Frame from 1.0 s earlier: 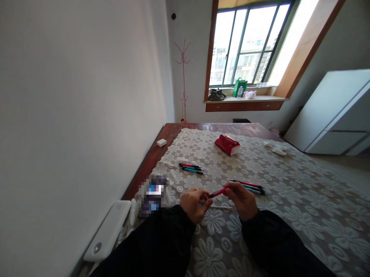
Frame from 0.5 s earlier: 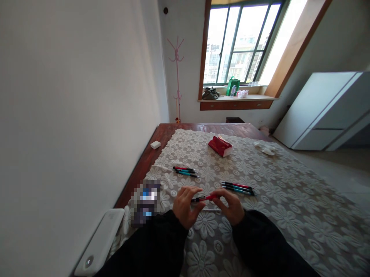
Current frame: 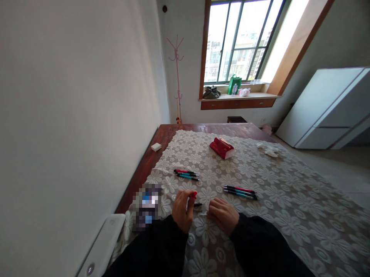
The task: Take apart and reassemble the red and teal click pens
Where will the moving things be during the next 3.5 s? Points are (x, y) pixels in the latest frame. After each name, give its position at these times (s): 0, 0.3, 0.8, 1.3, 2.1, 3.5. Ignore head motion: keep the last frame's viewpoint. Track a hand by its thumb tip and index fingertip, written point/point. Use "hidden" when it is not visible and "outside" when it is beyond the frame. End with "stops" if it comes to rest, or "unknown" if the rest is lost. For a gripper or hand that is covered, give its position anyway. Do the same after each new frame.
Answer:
red pen barrel: (192, 196) (193, 199) (202, 205) (203, 208) (203, 210) (206, 209)
thin white ink refill: (207, 214) (212, 209) (221, 199) (212, 206) (213, 205) (215, 199)
left hand: (193, 198)/(197, 196) (191, 199)/(196, 204) (201, 208)/(209, 203) (205, 210)/(209, 207) (209, 215)/(203, 208) (143, 200)/(141, 193)
right hand: (207, 212)/(210, 215) (215, 203)/(214, 206) (224, 199)/(224, 198) (214, 207)/(215, 209) (211, 208)/(207, 210) (215, 202)/(211, 204)

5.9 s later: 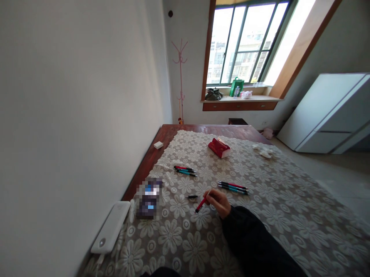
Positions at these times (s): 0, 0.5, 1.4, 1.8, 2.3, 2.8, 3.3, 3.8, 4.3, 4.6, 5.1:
red pen barrel: (201, 204) (202, 202) (196, 194) (197, 195) (197, 196) (198, 195) (198, 196) (190, 189) stops
thin white ink refill: (208, 193) (209, 192) (206, 190) (207, 192) (208, 193) (208, 193) (208, 193) (197, 196) (204, 185) (203, 187) (200, 189)
right hand: (207, 196)/(205, 198) (208, 195)/(206, 197) (204, 189)/(205, 192) (205, 191)/(207, 195) (205, 192)/(207, 196) (205, 193)/(207, 197) (203, 193)/(206, 196) (195, 202)/(195, 203) (209, 186)/(205, 184) (207, 189)/(203, 188) (206, 190)/(202, 190)

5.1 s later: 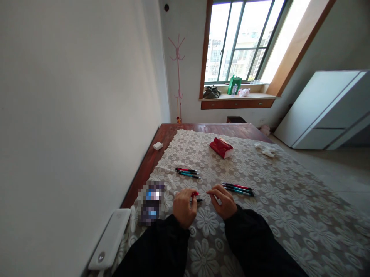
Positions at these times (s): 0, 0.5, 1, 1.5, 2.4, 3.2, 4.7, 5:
red pen barrel: (194, 194) (195, 194) (199, 198) (198, 197) (197, 196) (197, 196) (200, 199) (201, 201)
black pen grip section: (199, 200) (199, 200) hidden hidden (215, 186) (217, 188) (210, 195) (212, 198)
left hand: (193, 198)/(198, 196) (195, 199)/(199, 196) (200, 201)/(204, 200) (199, 200)/(202, 198) (198, 199)/(201, 198) (199, 199)/(202, 198) (202, 201)/(205, 199) (203, 203)/(206, 200)
right hand: (212, 194)/(207, 195) (210, 194)/(205, 194) (207, 198)/(208, 198) (203, 201)/(200, 196) (216, 189)/(215, 187) (215, 191)/(217, 187) (206, 200)/(206, 197) (206, 201)/(208, 200)

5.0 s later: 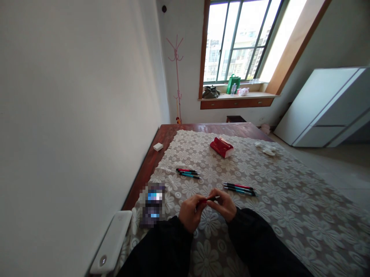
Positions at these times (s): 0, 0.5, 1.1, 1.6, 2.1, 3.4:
black pen grip section: (213, 199) (212, 199) (212, 196) (209, 198) (212, 199) (208, 220)
left hand: (205, 204)/(208, 201) (205, 203)/(208, 201) (206, 202)/(208, 201) (206, 203)/(209, 204) (210, 208)/(209, 208) (142, 223)/(142, 199)
right hand: (207, 202)/(209, 201) (209, 202)/(209, 199) (209, 199)/(210, 199) (211, 198)/(207, 196) (210, 199)/(208, 202) (209, 194)/(210, 199)

